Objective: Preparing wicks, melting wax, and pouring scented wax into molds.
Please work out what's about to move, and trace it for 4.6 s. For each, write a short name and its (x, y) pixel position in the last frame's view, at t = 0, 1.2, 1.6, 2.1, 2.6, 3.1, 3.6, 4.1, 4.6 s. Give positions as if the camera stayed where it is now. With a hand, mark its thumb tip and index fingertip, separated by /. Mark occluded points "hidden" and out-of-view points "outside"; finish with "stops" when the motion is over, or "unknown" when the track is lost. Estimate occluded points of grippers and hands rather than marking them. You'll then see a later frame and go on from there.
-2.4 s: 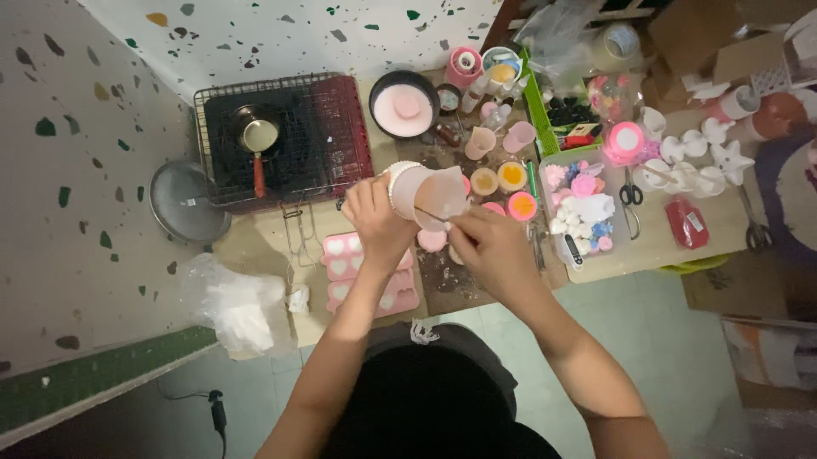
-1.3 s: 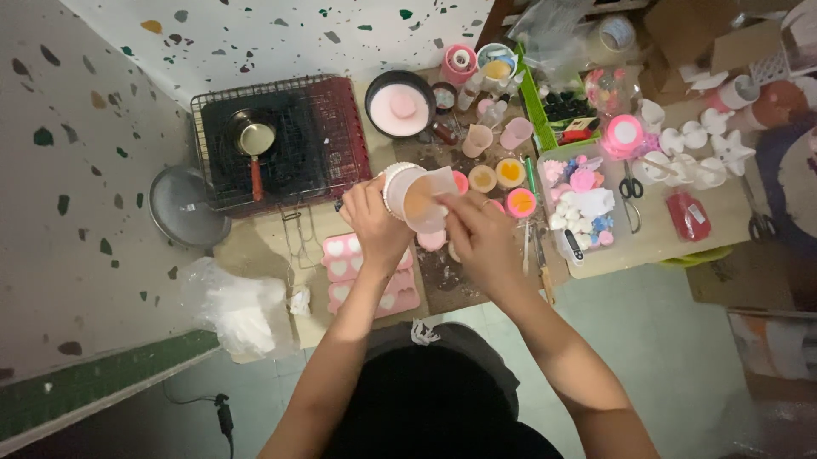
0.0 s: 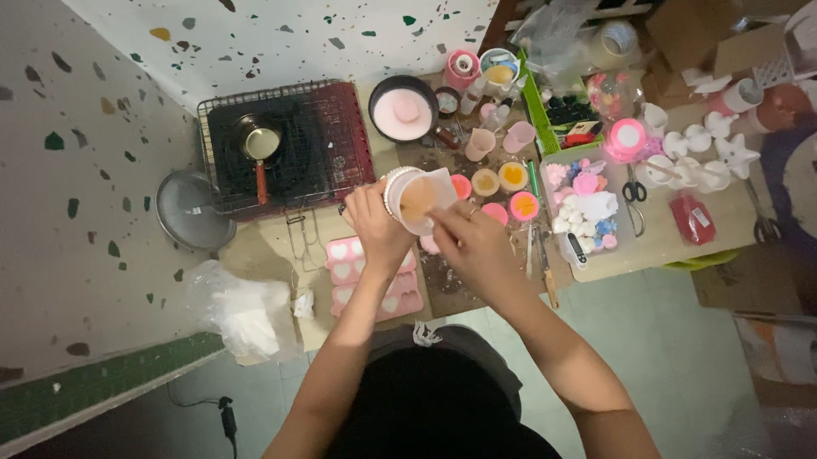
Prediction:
translucent plastic measuring cup: (421, 200) (426, 205) (428, 206) (431, 218) (429, 226) (422, 225) (427, 224) (433, 231) (438, 222)
white ribbed cup: (393, 191) (396, 196) (398, 199) (405, 221) (402, 226) (395, 224) (400, 225) (406, 229) (409, 215)
thin metal stirring spatula: (420, 212) (436, 212) (424, 218) (428, 233) (434, 239) (435, 223) (436, 218) (433, 230) (429, 232)
left hand: (418, 205)/(386, 180) (420, 210)/(391, 181) (422, 207)/(397, 181) (431, 250)/(411, 203) (427, 254)/(408, 204) (426, 251)/(402, 202) (430, 253)/(408, 204) (432, 252)/(409, 207) (432, 244)/(406, 196)
right hand: (436, 233)/(431, 216) (443, 233)/(446, 227) (430, 244)/(433, 228) (440, 250)/(446, 244) (444, 246)/(451, 244) (443, 245)/(444, 232) (441, 245)/(438, 229) (443, 245)/(442, 238) (448, 242)/(445, 231)

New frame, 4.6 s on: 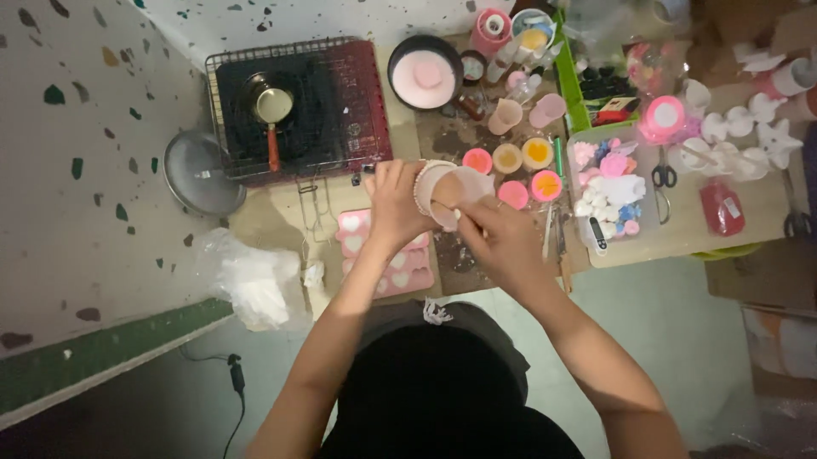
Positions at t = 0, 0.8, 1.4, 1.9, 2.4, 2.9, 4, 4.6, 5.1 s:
translucent plastic measuring cup: (453, 195) (416, 192) (332, 190) (244, 214) (251, 172) (275, 139) (240, 178) (257, 182) (258, 166)
white ribbed cup: (423, 186) (386, 185) hidden hidden (237, 201) (263, 171) (221, 205) (225, 198) (249, 199)
thin metal stirring spatula: (446, 205) (428, 189) (345, 198) (253, 233) (260, 191) (289, 153) (252, 189) (268, 195) (268, 181)
small saucepan with wooden handle: (272, 102) (272, 102) (272, 102) (267, 97) (260, 74) (259, 38) (277, 73) (266, 82) (254, 81)
left hand: (444, 218)/(422, 165) (415, 208)/(383, 166) (358, 209)/(314, 186) (278, 226)/(222, 210) (278, 194)/(217, 179) (300, 167)/(249, 147) (279, 189)/(205, 178) (272, 191)/(203, 179) (285, 191)/(229, 178)
right hand: (465, 217)/(463, 205) (444, 201)/(440, 189) (389, 197)/(373, 157) (269, 155)/(290, 157) (315, 123)/(323, 129) (353, 109)/(368, 110) (334, 114)/(340, 122) (319, 117)/(326, 99) (314, 106)/(310, 112)

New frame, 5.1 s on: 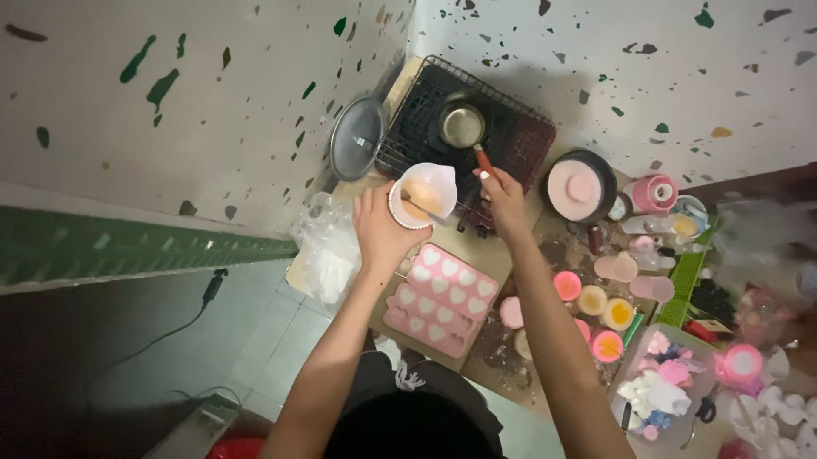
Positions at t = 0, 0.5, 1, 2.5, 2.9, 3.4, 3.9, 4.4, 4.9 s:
translucent plastic measuring cup: (425, 194) (435, 189) (448, 192) (493, 275) (528, 331) (547, 410) outside outside outside
white ribbed cup: (397, 210) (405, 205) (416, 203) (468, 264) (502, 315) (520, 392) outside outside outside
thin metal stirring spatula: (423, 209) (442, 201) (453, 205) (491, 286) (526, 363) outside outside outside outside
small saucepan with wooden handle: (462, 125) (496, 123) (508, 130) (442, 163) stops
left hand: (427, 225)/(399, 185) (434, 220)/(406, 185) (448, 221)/(420, 180) (481, 299)/(477, 245) (507, 361)/(520, 310) (524, 431)/(544, 384) outside outside outside
right hand: (485, 174)/(475, 173) (538, 206)/(530, 190) (554, 213)/(541, 206) (501, 301)/(502, 286) (533, 374)/(537, 361) outside outside outside outside

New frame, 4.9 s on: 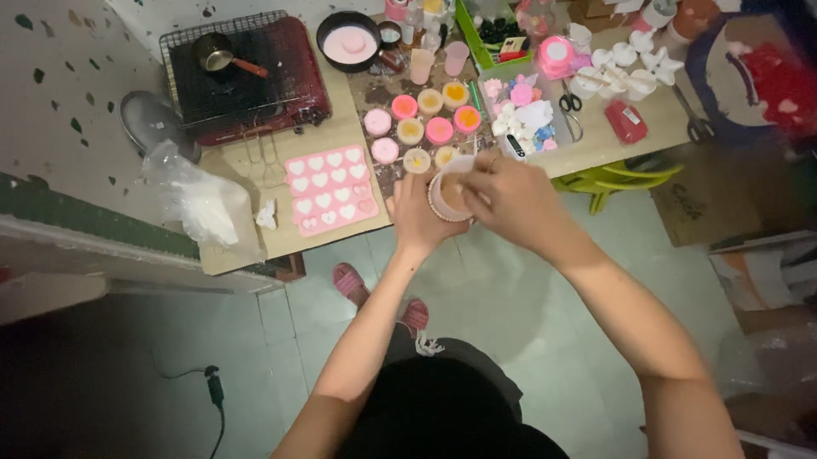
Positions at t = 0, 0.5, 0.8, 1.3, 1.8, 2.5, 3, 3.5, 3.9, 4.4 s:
translucent plastic measuring cup: (457, 189) (460, 189) (462, 191) (466, 191) (472, 194) (472, 199) (462, 186) (437, 168) (420, 154) (410, 148)
white ribbed cup: (434, 199) (437, 197) (438, 200) (442, 199) (447, 197) (448, 199) (437, 189) (414, 168) (396, 154) (388, 149)
thin metal stirring spatula: (456, 189) (470, 181) (469, 203) (474, 183) (479, 180) (480, 184) (465, 181) (427, 160) (413, 147) (396, 128)
left hand: (468, 223)/(439, 176) (469, 224)/(443, 180) (471, 223)/(441, 178) (473, 224)/(446, 180) (478, 224)/(451, 173) (482, 222)/(455, 179) (460, 215)/(442, 170) (442, 195)/(417, 152) (427, 181)/(402, 135) (414, 173)/(391, 133)
right hand: (466, 193)/(465, 185) (480, 191)/(487, 188) (478, 206)/(478, 202) (483, 192)/(483, 185) (491, 198)/(499, 198) (490, 200)/(490, 193) (471, 193)/(476, 193) (436, 167)/(434, 162) (419, 152)/(424, 151) (402, 132)/(404, 132)

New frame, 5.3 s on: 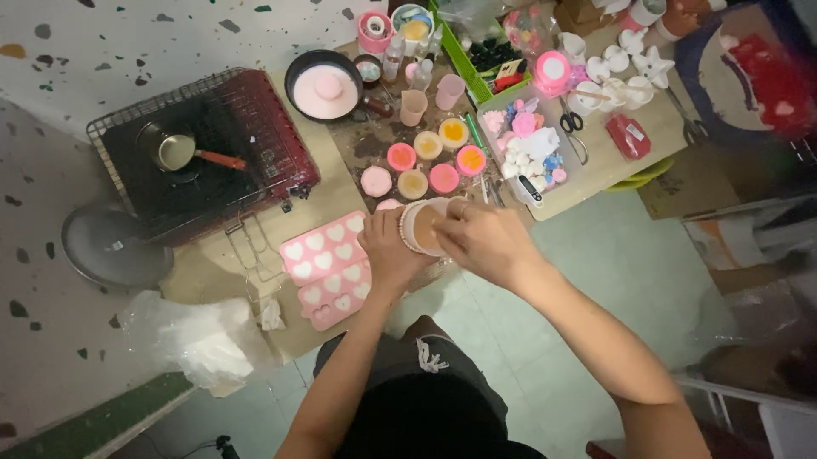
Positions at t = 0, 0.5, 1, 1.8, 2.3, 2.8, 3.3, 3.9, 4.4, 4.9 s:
translucent plastic measuring cup: (431, 227) (430, 226) (428, 227) (431, 225) (429, 226) (432, 226) (432, 226) (433, 224) (416, 214) (403, 218)
white ribbed cup: (406, 228) (404, 227) (403, 228) (404, 224) (404, 226) (407, 226) (406, 228) (408, 225) (388, 215) (376, 214)
thin metal stirring spatula: (434, 226) (434, 211) (434, 215) (433, 220) (437, 219) (443, 232) (431, 238) (443, 224) (451, 242) (495, 205)
left hand: (443, 248)/(407, 208) (440, 245)/(404, 208) (442, 248)/(407, 211) (437, 240)/(405, 208) (441, 244)/(406, 209) (444, 247)/(406, 210) (441, 242)/(408, 210) (442, 248)/(409, 208) (422, 241)/(390, 201) (418, 237)/(379, 201)
right hand: (440, 233)/(441, 227) (444, 229)/(442, 220) (443, 231)/(437, 218) (440, 236)/(440, 232) (444, 233)/(438, 223) (446, 241)/(456, 238) (442, 247)/(436, 241) (453, 234)/(454, 230) (479, 270)/(474, 257) (507, 218)/(502, 219)

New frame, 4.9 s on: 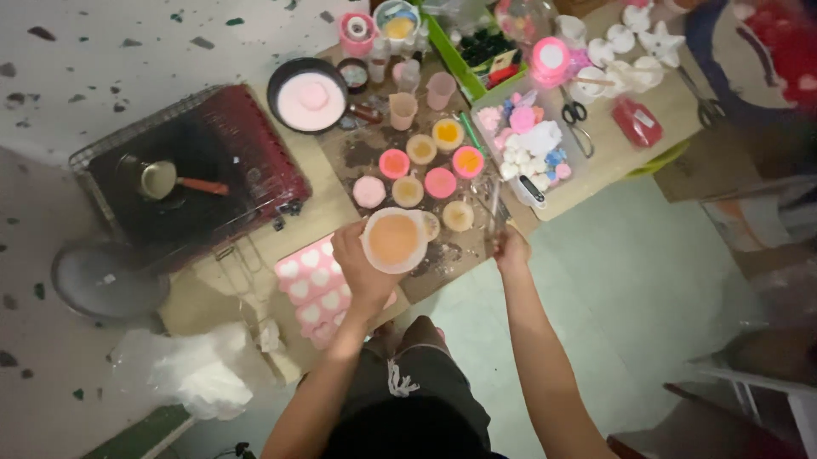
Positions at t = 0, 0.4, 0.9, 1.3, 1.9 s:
translucent plastic measuring cup: (394, 240) (371, 218) (343, 187) (480, 187) (512, 253)
white ribbed cup: (365, 240) (342, 211) (331, 204) (324, 153) (336, 146)
thin metal stirring spatula: (494, 212) (477, 206) stops
left hand: (411, 259)/(368, 225) (391, 223)/(348, 214) (367, 199)/(326, 211) (348, 163)/(306, 159) (336, 190)/(311, 180)
right hand: (507, 224)/(502, 225) (355, 255)/(394, 226) (359, 214)/(366, 202) (500, 207)/(505, 204) (535, 260)/(537, 253)

